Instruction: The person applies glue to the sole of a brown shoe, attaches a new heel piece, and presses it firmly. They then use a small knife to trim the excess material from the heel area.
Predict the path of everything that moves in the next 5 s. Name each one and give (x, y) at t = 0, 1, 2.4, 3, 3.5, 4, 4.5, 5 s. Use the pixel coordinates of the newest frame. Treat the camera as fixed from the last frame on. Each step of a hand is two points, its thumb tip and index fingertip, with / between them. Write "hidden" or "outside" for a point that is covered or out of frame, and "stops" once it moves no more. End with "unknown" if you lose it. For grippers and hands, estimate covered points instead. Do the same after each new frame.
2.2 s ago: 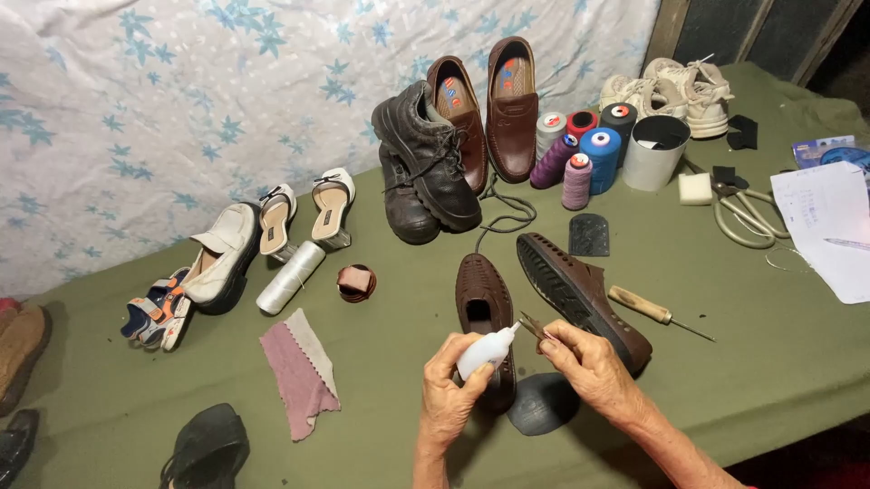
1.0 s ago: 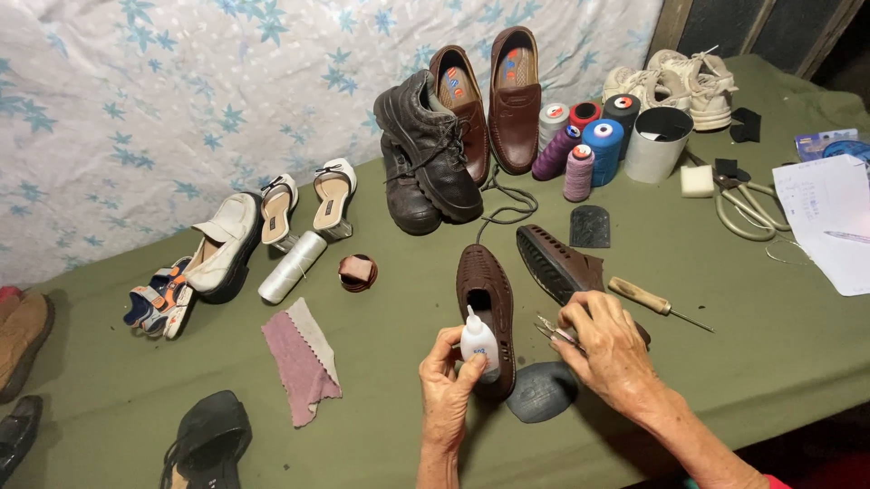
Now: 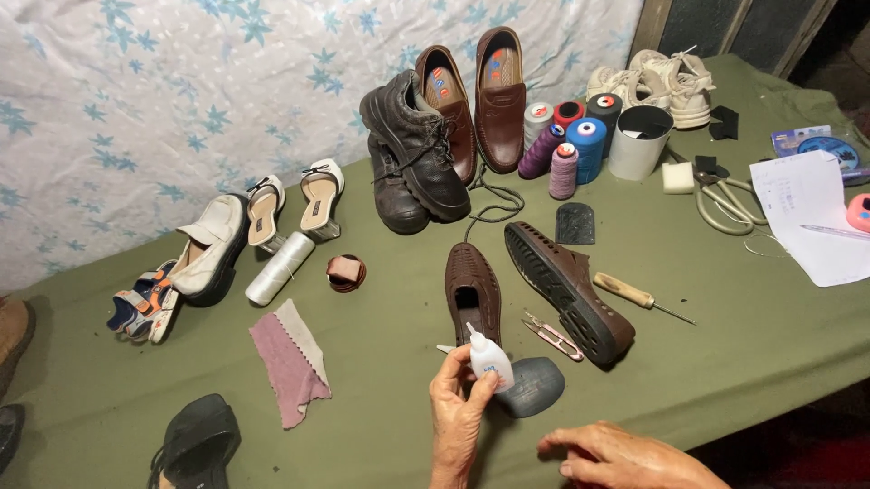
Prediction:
white glue bottle: (491, 363) (510, 373) (489, 451) (475, 458) (472, 472) (469, 480) (483, 463) (479, 476)
pink cloth rag: (290, 361) (286, 350) (466, 401) (467, 392) (464, 402) (457, 405) (464, 390) (435, 398)
left hand: (495, 374)/(487, 351) (314, 382)/(322, 387) (471, 397)/(477, 391) (447, 378)/(442, 355) (439, 391)/(426, 368) (428, 394)/(406, 359) (460, 413)/(464, 367) (387, 379)/(401, 369)
right hand: (564, 465)/(539, 454) (515, 391)/(511, 321) (505, 464)/(453, 391) (492, 471)/(457, 426) (487, 488)/(465, 439) outside/(442, 423) (496, 477)/(451, 391) outside/(449, 396)

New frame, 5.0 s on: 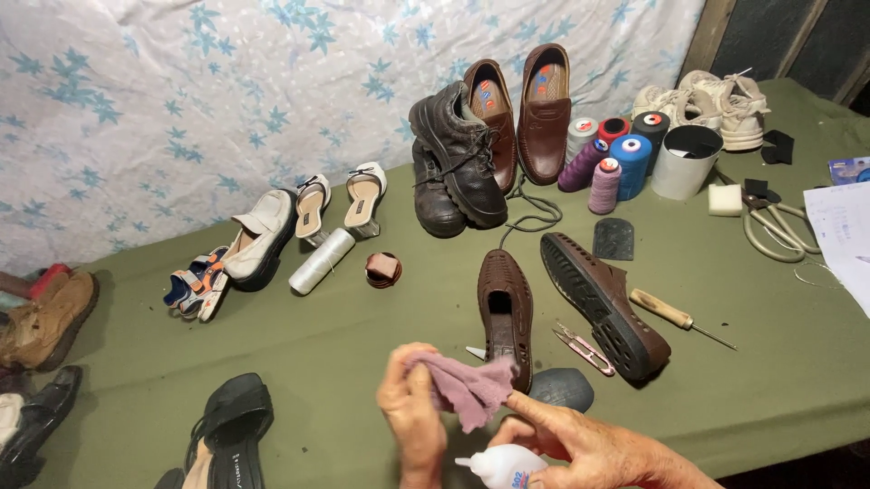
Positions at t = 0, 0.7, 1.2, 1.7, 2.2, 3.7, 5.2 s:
white glue bottle: (506, 467) (543, 422) (564, 369) (591, 337) (592, 335) (543, 346) (536, 357)
pink cloth rag: (469, 386) (358, 330) (362, 347) stops
brown perforated shoe: (504, 315) (504, 315) (504, 315) (508, 312) (487, 308) (508, 315) (506, 318)
left hand: (421, 367)/(435, 358) (355, 345)/(331, 334) (524, 396)/(472, 345) (530, 394)/(510, 356) (472, 354)/(467, 353) (477, 371)/(483, 359) (465, 377)/(478, 357)
right hand: (521, 482)/(480, 389) (555, 438)/(527, 351) (569, 392)/(564, 330) (593, 357)/(592, 321) (595, 354)/(592, 324) (550, 359)/(536, 331) (546, 370)/(527, 338)

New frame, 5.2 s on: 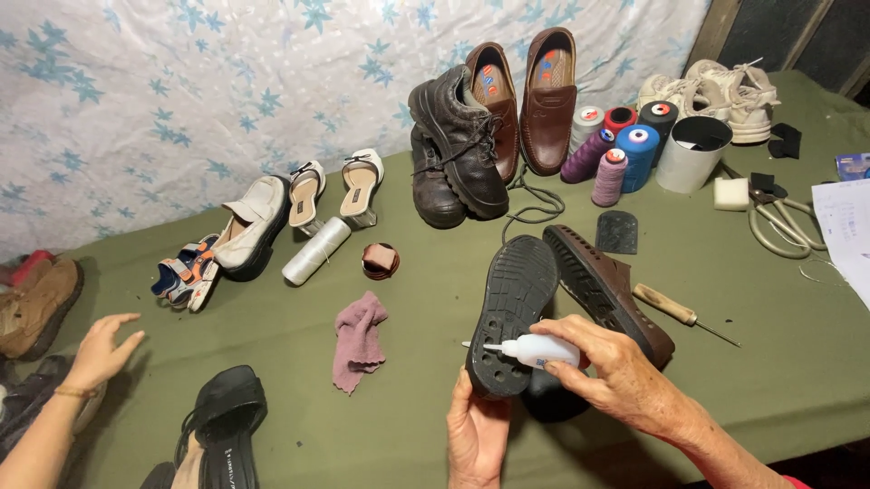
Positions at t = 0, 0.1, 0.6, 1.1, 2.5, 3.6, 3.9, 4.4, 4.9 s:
white glue bottle: (541, 352) (541, 354) (549, 377) (563, 366) (572, 344) (539, 331) (544, 330) (536, 344) (536, 357)
brown perforated shoe: (514, 312) (512, 311) (492, 309) (494, 309) (501, 308) (522, 310) stops
right hand: (552, 365)/(532, 333) (548, 370)/(530, 334) (556, 390)/(540, 355) (569, 381)/(553, 348) (582, 358)/(560, 322) (546, 346)/(538, 311) (553, 343)/(542, 310) (546, 355)/(532, 324) (545, 371)/(531, 341)

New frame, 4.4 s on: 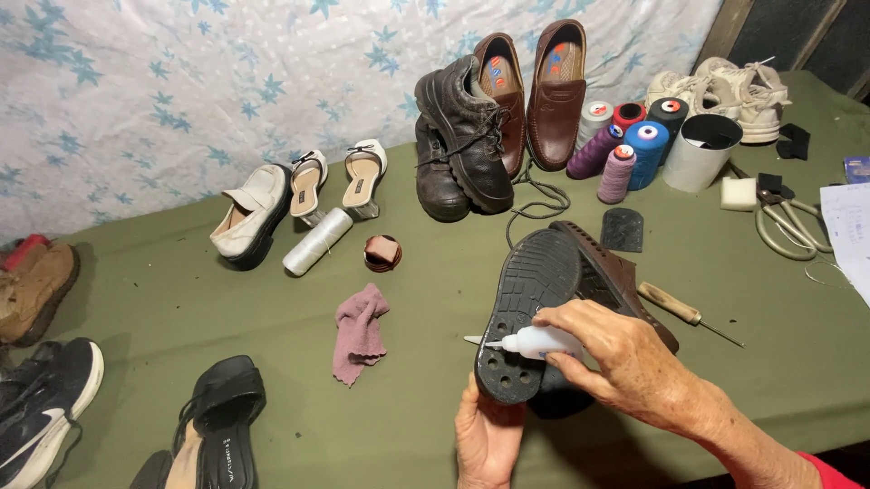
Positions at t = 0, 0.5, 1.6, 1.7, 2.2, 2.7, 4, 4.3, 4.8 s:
white glue bottle: (542, 342) (541, 354) (462, 289) (464, 289) (479, 300) (519, 315) (498, 382) (402, 362) (410, 275)
brown perforated shoe: (526, 308) (524, 310) (370, 333) (382, 330) (421, 324) (450, 329) (460, 309) stops
left hand: (474, 376)/(492, 352) (471, 375)/(489, 351) (348, 417)/(348, 394) (358, 412)/(359, 391) (402, 390)/(410, 368) (459, 389)/(461, 375) (514, 401)/(488, 364) (421, 372)/(395, 358) (422, 287)/(403, 270)
right hand: (552, 354)/(539, 322) (551, 369)/(537, 339) (469, 301)/(469, 281) (473, 302)/(471, 282) (486, 310)/(485, 290) (521, 328)/(517, 297) (553, 348)/(535, 321) (587, 342)/(573, 320) (599, 355)/(584, 335)

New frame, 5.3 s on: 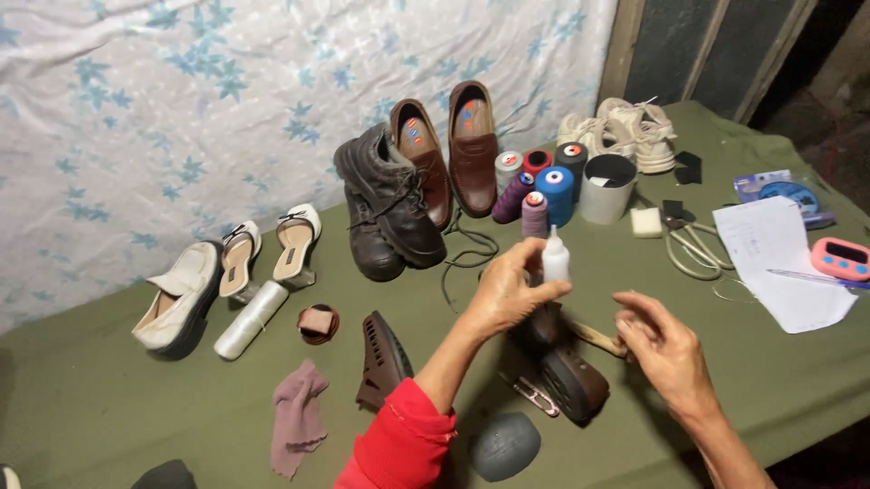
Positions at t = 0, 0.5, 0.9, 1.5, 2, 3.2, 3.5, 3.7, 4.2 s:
white glue bottle: (555, 261) (614, 258) (604, 216) (571, 222) (569, 222) (552, 228) stops
brown perforated shoe: (385, 361) (385, 361) (385, 361) (385, 361) (385, 361) (385, 361) (385, 361) (385, 361) (401, 391)
left hand: (567, 290)/(556, 258) (623, 281)/(616, 250) (564, 257)/(547, 222) (403, 406)/(385, 366) (391, 434)/(373, 397) (440, 429)/(438, 456) (383, 454)/(373, 433) (376, 453)/(367, 434) (406, 418)/(404, 409)
right hand: (622, 325)/(618, 301) (624, 294)/(617, 248) (590, 237)/(613, 211) (560, 234)/(581, 217) (557, 238)/(580, 210) (472, 438)/(488, 452) (515, 447)/(483, 411) (525, 431)/(486, 408) (526, 442)/(479, 410)

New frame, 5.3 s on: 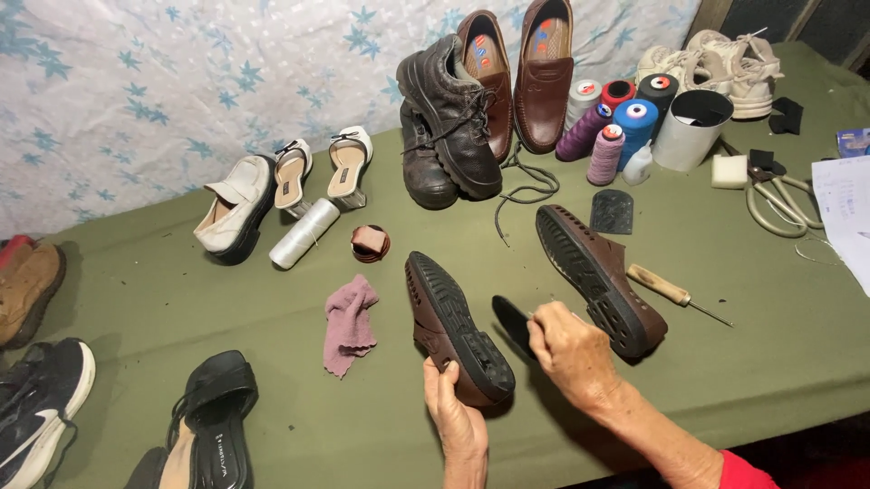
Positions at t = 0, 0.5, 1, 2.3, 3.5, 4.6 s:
brown perforated shoe: (455, 330) (444, 324) (467, 321) (446, 313) (461, 312) (451, 317)
black rounded rubber heel piece: (513, 323) (484, 343) (486, 364) (496, 349) (508, 347) (481, 338)
left hand: (453, 366)/(444, 345) (464, 369)/(458, 354) (450, 367)/(451, 336) (465, 377)/(447, 351) (476, 374)/(464, 329) (456, 356)/(449, 328)
right hand: (534, 322)/(539, 329) (496, 363)/(500, 363) (522, 355)/(498, 333) (489, 365)/(493, 348) (497, 352)/(510, 334) (500, 381)/(482, 351)

